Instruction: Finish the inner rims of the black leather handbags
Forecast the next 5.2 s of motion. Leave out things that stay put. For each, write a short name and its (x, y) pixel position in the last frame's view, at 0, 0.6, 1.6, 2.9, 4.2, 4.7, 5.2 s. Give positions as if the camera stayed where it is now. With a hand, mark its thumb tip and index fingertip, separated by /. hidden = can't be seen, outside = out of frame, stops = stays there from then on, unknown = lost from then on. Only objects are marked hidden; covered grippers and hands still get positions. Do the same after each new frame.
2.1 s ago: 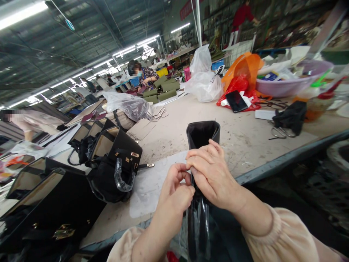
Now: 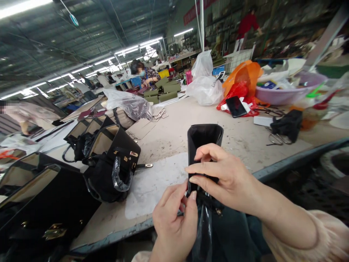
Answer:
left hand: (193, 197)/(194, 185) (194, 197)/(197, 187) (194, 196)/(198, 189) (195, 197)/(199, 193) (197, 196)/(201, 188) (194, 196)/(199, 189) (200, 195)/(203, 186)
right hand: (197, 177)/(187, 173) (196, 179)/(191, 185) (200, 179)/(191, 185) (195, 184)/(192, 190) (206, 205)/(190, 177) unknown

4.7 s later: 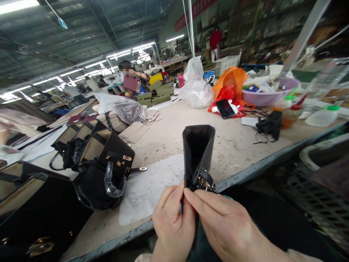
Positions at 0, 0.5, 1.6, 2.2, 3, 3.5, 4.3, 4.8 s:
black leather handbag: (197, 167) (198, 166) (199, 163) (202, 166) (199, 163) (199, 162) stops
left hand: (185, 195)/(190, 188) (190, 194)/(193, 185) (188, 195)/(191, 188) (189, 197)/(191, 190) (183, 174)/(184, 176) (180, 186)/(183, 179) (183, 190)/(186, 178) (184, 190)/(187, 181)

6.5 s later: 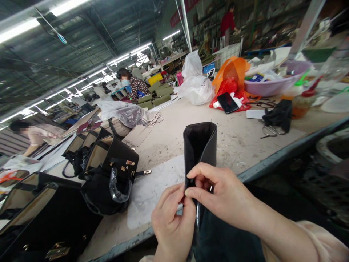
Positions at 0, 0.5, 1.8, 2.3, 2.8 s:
left hand: (186, 196)/(189, 189) (188, 196)/(191, 187) (189, 196)/(192, 188) (189, 195)/(193, 187) (189, 194)/(189, 181)
right hand: (189, 190)/(189, 183) (193, 183)/(190, 183) (192, 183)/(188, 179) (197, 195)/(187, 196) (200, 207)/(191, 210)

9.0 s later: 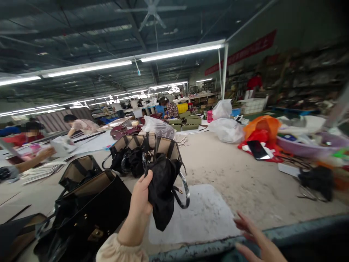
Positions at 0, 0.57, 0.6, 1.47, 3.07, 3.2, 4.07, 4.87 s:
black leather handbag: (164, 180) (253, 253) (255, 259) (278, 239) (230, 203) (231, 204) (239, 209) (238, 203)
left hand: (153, 172)/(156, 169) (161, 152)/(172, 152) (159, 152)/(170, 151) (186, 155)/(186, 160) (205, 197)/(201, 189) unknown
right hand: (232, 241)/(231, 207) (302, 165)/(297, 171) (312, 161)/(309, 167) outside/(336, 162) outside outside unknown

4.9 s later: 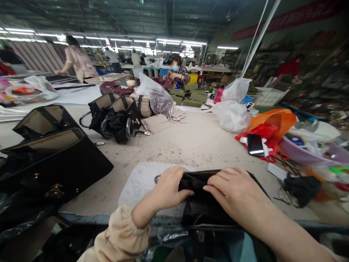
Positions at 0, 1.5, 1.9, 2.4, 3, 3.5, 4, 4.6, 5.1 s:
black leather handbag: (218, 204) (224, 204) (226, 204) (224, 205) (224, 206) (223, 205) (223, 205) (220, 202) (219, 202)
left hand: (191, 191)/(191, 178) (201, 175)/(198, 180) (200, 176)/(198, 180) (200, 177)/(199, 177) (199, 177)/(203, 175) (198, 174)/(202, 175) stops
right hand: (208, 186)/(213, 191) (217, 178)/(223, 185) (212, 182)/(204, 171) (209, 182)/(204, 183) (208, 181)/(199, 179) (213, 179)/(206, 179) (229, 180)/(230, 185) (228, 173)/(231, 180) (229, 172)/(230, 179)

